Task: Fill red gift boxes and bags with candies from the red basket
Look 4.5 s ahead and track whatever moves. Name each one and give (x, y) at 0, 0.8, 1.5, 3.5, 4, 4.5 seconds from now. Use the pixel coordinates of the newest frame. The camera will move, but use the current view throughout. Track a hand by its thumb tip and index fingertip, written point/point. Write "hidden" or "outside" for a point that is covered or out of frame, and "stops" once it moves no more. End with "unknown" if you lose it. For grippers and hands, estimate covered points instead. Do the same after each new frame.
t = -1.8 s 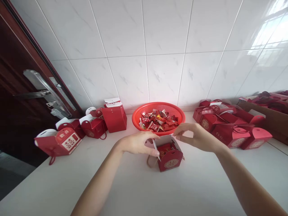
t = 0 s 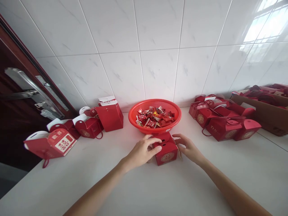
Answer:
red gift box with gold emblem and cream handles: (165, 150) (164, 149) (149, 163) hidden hidden (260, 125)
left hand: (162, 147)/(162, 142) (152, 137)/(153, 129) (152, 143)/(156, 127) (171, 171)/(174, 176) (171, 171)/(175, 176) (171, 174)/(177, 177)
right hand: (174, 145)/(172, 136) (181, 141)/(176, 136) (151, 139)/(148, 125) unknown

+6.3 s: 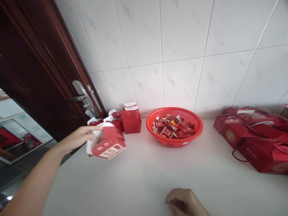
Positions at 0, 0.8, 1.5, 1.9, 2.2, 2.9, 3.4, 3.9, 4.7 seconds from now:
red gift box with white label and red handles: (114, 146) (186, 170) (189, 170) (179, 167) (181, 170) (181, 165) stops
right hand: (168, 206)/(166, 208) (189, 167)/(190, 150) (204, 156)/(199, 148) (199, 156)/(194, 158) (198, 157)/(191, 160) (192, 155)/(191, 165) unknown

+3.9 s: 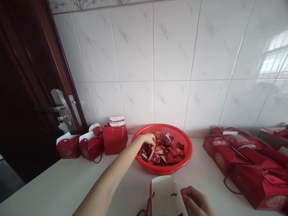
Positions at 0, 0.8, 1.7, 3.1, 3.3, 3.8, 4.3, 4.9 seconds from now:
red candy packet with cartoon print: hidden hidden hidden (157, 141) (162, 142) (202, 186) (200, 186) (200, 188)
left hand: (155, 147)/(154, 145) (156, 150)/(157, 147) (159, 134)/(155, 135) (158, 135)/(159, 134) (165, 134)/(167, 132) (197, 161)/(203, 161) (164, 137)/(162, 137) (173, 140)/(171, 139)

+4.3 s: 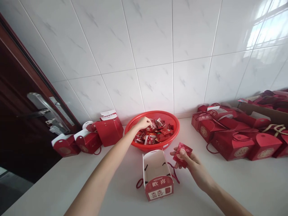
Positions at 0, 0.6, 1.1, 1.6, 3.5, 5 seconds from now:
red candy packet with cartoon print: (183, 154) (183, 155) (188, 154) (191, 150) (188, 153) (196, 150)
dark red candy packet with white emblem: hidden (159, 124) (180, 146) (182, 154) (182, 161) (189, 156)
orange-red snack packet with black lettering: hidden hidden hidden hidden (144, 130) (180, 138)
left hand: (155, 122)/(153, 123) (160, 123)/(160, 123) (174, 150)/(178, 149) (181, 150)/(182, 143) (151, 120)/(150, 119) (176, 139)/(181, 143)
right hand: (181, 149)/(174, 151) (182, 148)/(175, 151) (183, 148)/(180, 151) (184, 149)/(180, 153) (180, 152)/(181, 159) (188, 146)/(184, 151)

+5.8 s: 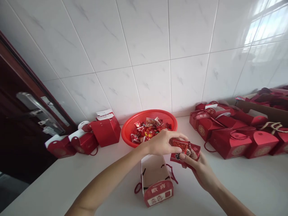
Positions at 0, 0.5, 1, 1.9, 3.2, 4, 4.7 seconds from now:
red candy packet with cartoon print: (196, 150) (197, 150) (197, 150) (195, 150) (191, 152) (196, 146) (159, 137)
dark red candy packet with white emblem: (193, 155) (192, 154) (192, 153) (189, 152) (185, 155) (186, 148) (146, 146)
orange-red snack packet with black lettering: (180, 151) (181, 151) (181, 150) (179, 152) (176, 154) (177, 147) (142, 157)
small bright red candy: hidden hidden hidden (140, 127) (153, 170) hidden hidden
left hand: (181, 150)/(188, 141) (159, 123)/(161, 119) (142, 134)/(141, 130) (146, 126)/(144, 125) (153, 167)/(159, 163) (150, 159)/(156, 154) (141, 150)/(144, 146)
right hand: (179, 152)/(180, 153) (180, 153)/(184, 156) (181, 152)/(185, 156) (179, 152)/(184, 156) (175, 155)/(182, 159) (179, 146)/(183, 147) (144, 151)/(146, 148)

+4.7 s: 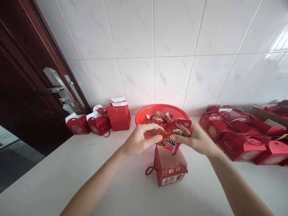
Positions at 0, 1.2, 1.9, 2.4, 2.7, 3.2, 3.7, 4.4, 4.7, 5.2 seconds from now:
red gift box with white label and red handles: (171, 166) (171, 166) (171, 166) (171, 166) (171, 166) (171, 166) (171, 166) (170, 161) (169, 159) (167, 160)
red candy packet with cartoon print: (184, 127) (182, 131) (186, 131) (190, 129) (187, 131) (182, 133) (171, 135) (174, 147) (173, 150) hidden
dark red candy packet with white emblem: (177, 131) (173, 135) (171, 133) (169, 148) (168, 163) (164, 156) stops
orange-red snack packet with black lettering: (167, 141) (177, 159) (177, 159) (177, 159) (177, 159) (177, 159) (177, 159) (177, 159) hidden hidden
left hand: (164, 136)/(166, 134) (168, 136)/(170, 132) (165, 131)/(165, 127) (167, 138)/(172, 133) (166, 151)/(168, 160) (174, 142)/(175, 142) (167, 136)/(168, 135) (156, 152)/(172, 144) (157, 150)/(170, 148) (156, 150)/(172, 143)
right hand: (170, 137)/(169, 135) (170, 141)/(170, 138) (173, 140)/(171, 137) (178, 134)/(186, 137) (177, 133)/(178, 135) (180, 124)/(177, 127) (175, 132)/(175, 133) (181, 143)/(179, 146) (177, 146)/(175, 148) (173, 152)/(168, 159)

